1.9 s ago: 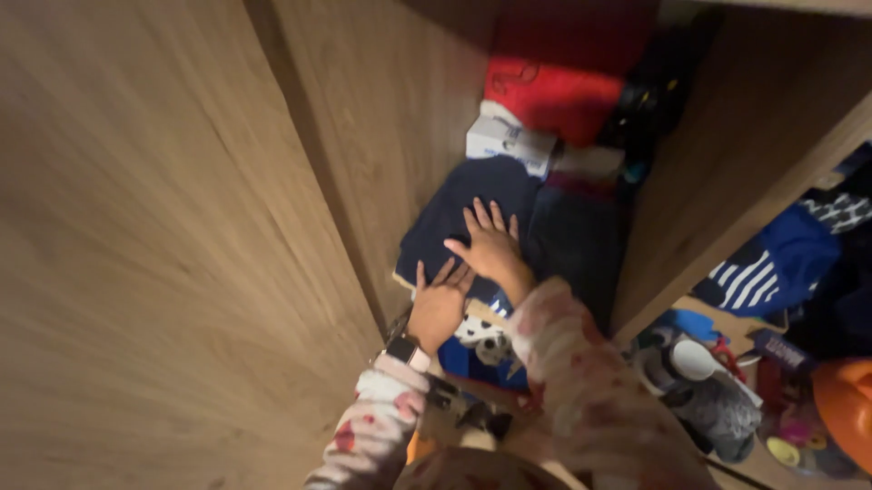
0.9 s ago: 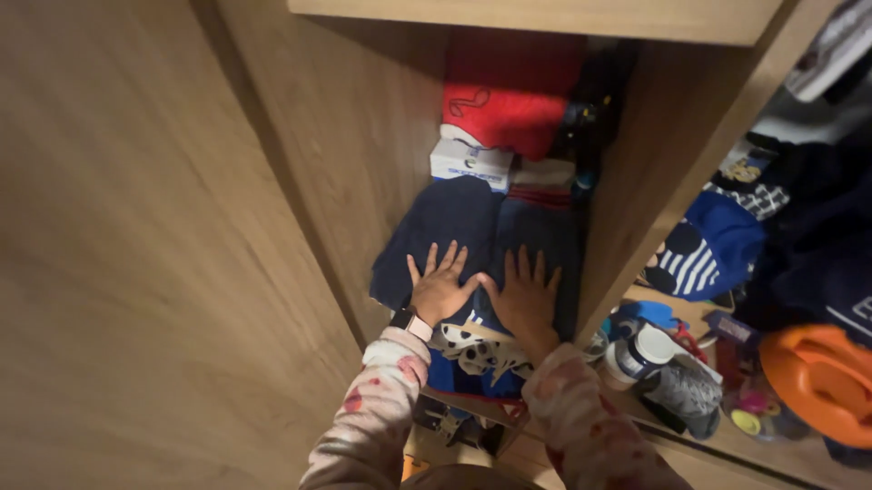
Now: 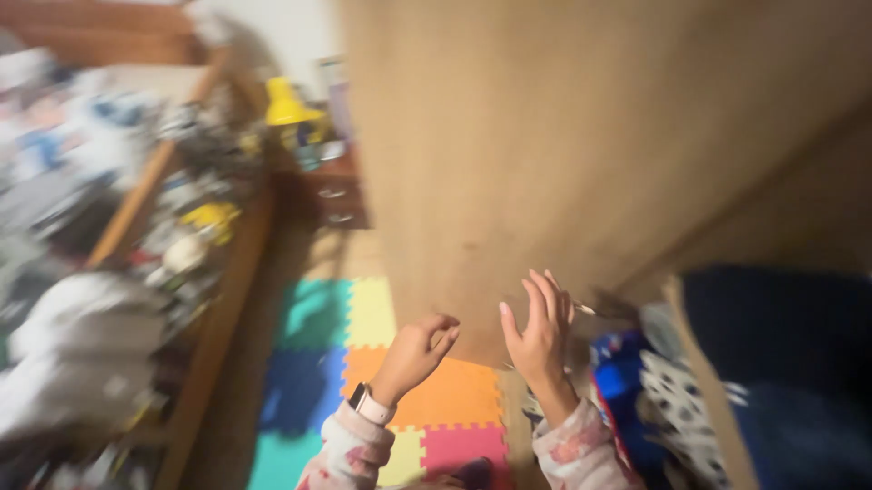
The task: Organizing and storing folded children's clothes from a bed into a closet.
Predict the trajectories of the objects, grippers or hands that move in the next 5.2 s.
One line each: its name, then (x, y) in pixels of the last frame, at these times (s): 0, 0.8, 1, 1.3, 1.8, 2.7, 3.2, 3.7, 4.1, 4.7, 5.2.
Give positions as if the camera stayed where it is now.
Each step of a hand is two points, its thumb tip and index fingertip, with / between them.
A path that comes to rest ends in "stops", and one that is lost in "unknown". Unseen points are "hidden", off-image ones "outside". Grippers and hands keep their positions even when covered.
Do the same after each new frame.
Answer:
left hand: (457, 333)/(460, 324) outside outside outside outside outside outside outside outside outside outside
right hand: (503, 306)/(524, 283) outside outside outside outside outside outside outside outside outside outside

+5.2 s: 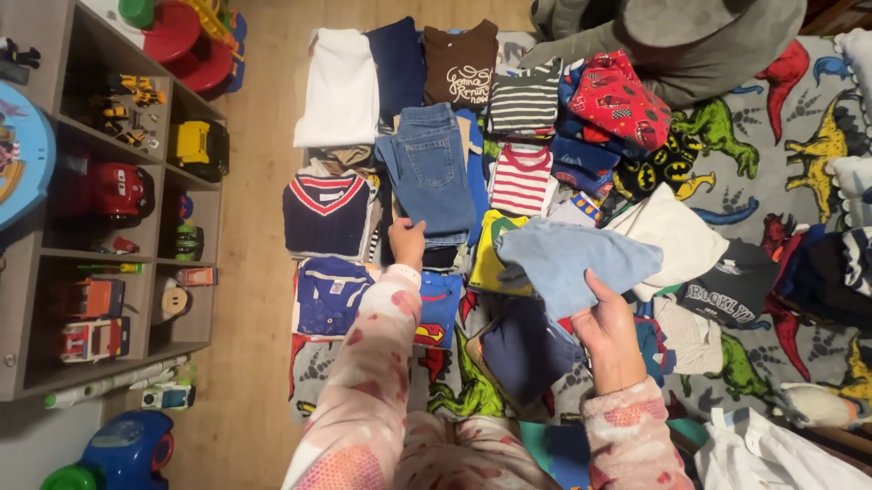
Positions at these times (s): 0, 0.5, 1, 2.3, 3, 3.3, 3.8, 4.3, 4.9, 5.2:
light blue denim shorts: (576, 263) (572, 260) (555, 253) (524, 283) (531, 287) (559, 303) (695, 416) outside outside outside
blue jeans with back pocket: (431, 173) (430, 201) (391, 225) (321, 243) (321, 243) (321, 243) (321, 243) (321, 243) hidden hidden
plain folded blue jeans: hidden (415, 162) (415, 162) (415, 162) (396, 169) (393, 206) (489, 401) outside outside outside
left hand: (424, 221)/(412, 221) (413, 248)/(408, 236) (369, 272)/(374, 239) (431, 235)/(414, 236) (428, 218)/(419, 218) (425, 227)/(420, 221) (480, 344)/(483, 327) (563, 467)/(568, 462) outside outside
right hand: (587, 267)/(586, 258) (580, 264)/(579, 255) (565, 256)/(562, 249) (538, 290)/(533, 285) (549, 295)/(544, 290) (582, 310)/(572, 303) (707, 425)/(695, 396) outside outside outside

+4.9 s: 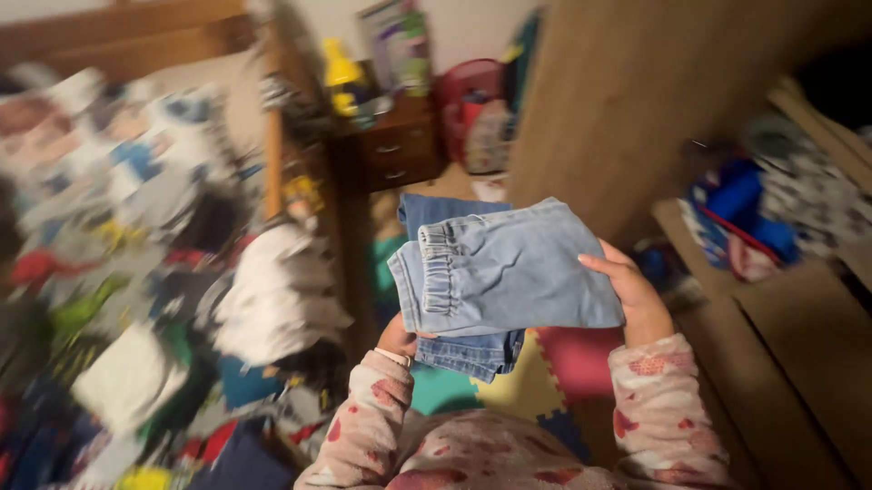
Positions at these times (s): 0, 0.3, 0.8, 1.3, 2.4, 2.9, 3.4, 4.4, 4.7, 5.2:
light blue denim shorts: (507, 269) (574, 248) (617, 221) (663, 211) (779, 242) (779, 234) (767, 248) (783, 244) (784, 252) (792, 239)
plain folded blue jeans: (463, 343) (512, 299) (557, 233) (625, 191) outside outside outside outside outside outside
left hand: (441, 353)/(448, 333) (509, 289)/(521, 280) (581, 213)/(597, 216) (632, 202)/(645, 210) outside outside outside outside outside outside
right hand: (571, 261)/(572, 239) (623, 258)/(659, 232) (627, 210)/(670, 182) (670, 215)/(691, 200) (782, 249)/(821, 258) (777, 238)/(811, 248) (765, 253)/(795, 265) (782, 246)/(814, 260) (781, 252)/(813, 267) (792, 239)/(827, 255)

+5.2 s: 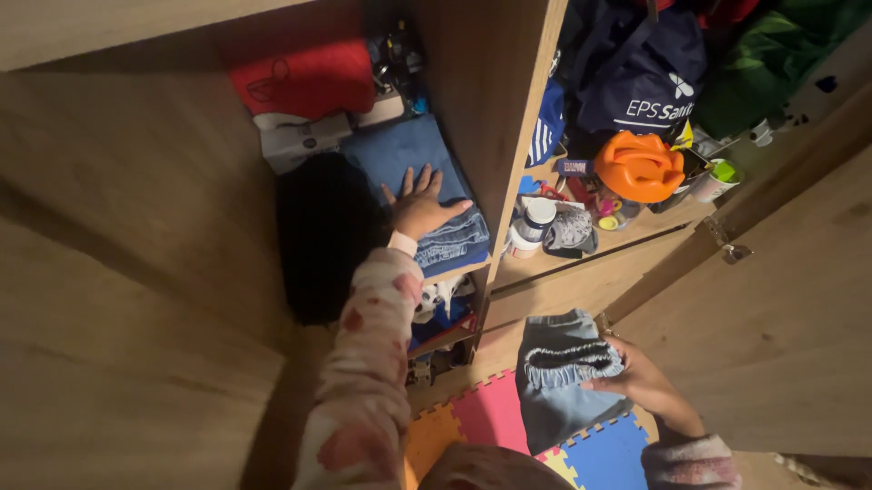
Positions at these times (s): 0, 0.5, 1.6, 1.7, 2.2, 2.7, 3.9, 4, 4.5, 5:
light blue denim shorts: (567, 376) (561, 326) (542, 343) (548, 348) (542, 361) (467, 304) (413, 166) (414, 166) (414, 183) (412, 180)
left hand: (471, 198)/(438, 171) (512, 302)/(486, 243) (510, 300)/(512, 291) (522, 314)/(526, 299) (553, 366)/(525, 291) (423, 229)/(406, 216) (386, 92)/(376, 112) (381, 108)/(370, 122) (429, 144)/(415, 124) (442, 172)/(434, 146)
right hand: (580, 386)/(576, 344) (573, 351)/(588, 317) (572, 352)/(578, 338) (576, 352)/(585, 336) (558, 341)/(585, 302) (526, 361)/(520, 315) (448, 235)/(441, 213) (450, 226)/(439, 208) (454, 229)/(444, 219) (453, 246)/(443, 220)

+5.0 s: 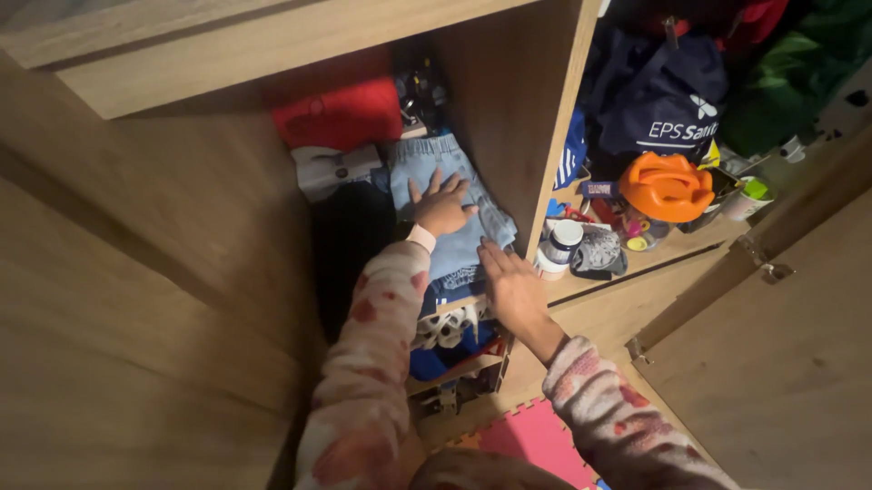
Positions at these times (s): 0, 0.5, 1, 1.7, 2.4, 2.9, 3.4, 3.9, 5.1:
left hand: (474, 202)/(464, 177) (453, 178)/(438, 153) (454, 181)/(442, 160) (501, 282)/(474, 252) (763, 450)/(775, 407) outside outside outside unknown
right hand: (488, 275)/(478, 249) (433, 284)/(446, 230) (444, 285)/(452, 233) (487, 304)/(490, 262) (783, 454)/(817, 435) outside outside outside unknown

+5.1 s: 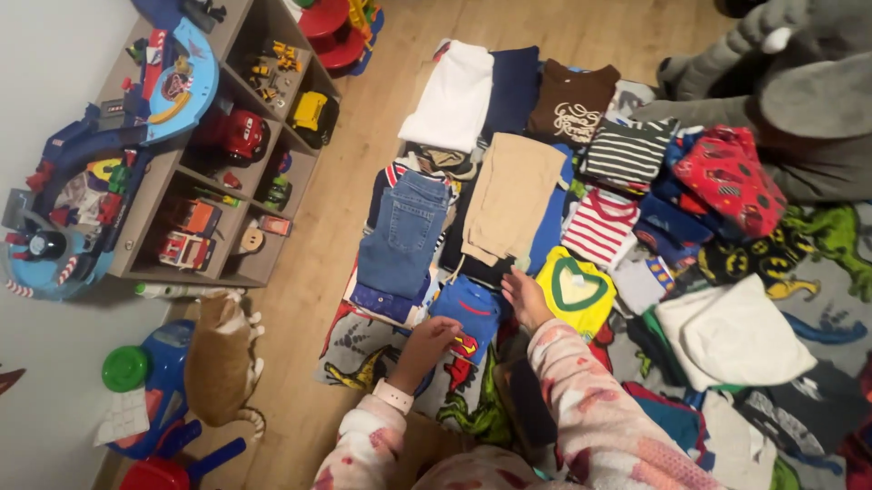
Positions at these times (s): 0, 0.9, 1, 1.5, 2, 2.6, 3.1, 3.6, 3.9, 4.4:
beige pants: (512, 196) (513, 190) (512, 189) (484, 231) (468, 304) (441, 352) (443, 366) (424, 359) (391, 385) (385, 365)
left hand: (457, 327)/(461, 324) (447, 309)/(451, 308) (446, 309)/(449, 308) (467, 313)/(450, 260) (429, 321)/(413, 294) (262, 367)/(250, 322) (250, 369)/(266, 346) (405, 397)/(381, 380) (436, 469)/(379, 383) (394, 451)/(373, 427)
right hand: (510, 266)/(511, 272) (499, 221)/(504, 237) (498, 220)/(503, 235) (486, 247)/(492, 247) (489, 302)/(496, 280) (612, 306)/(614, 282) (634, 329)/(635, 314) (457, 395)/(480, 364) (427, 453)/(419, 393) (440, 397)/(424, 367)

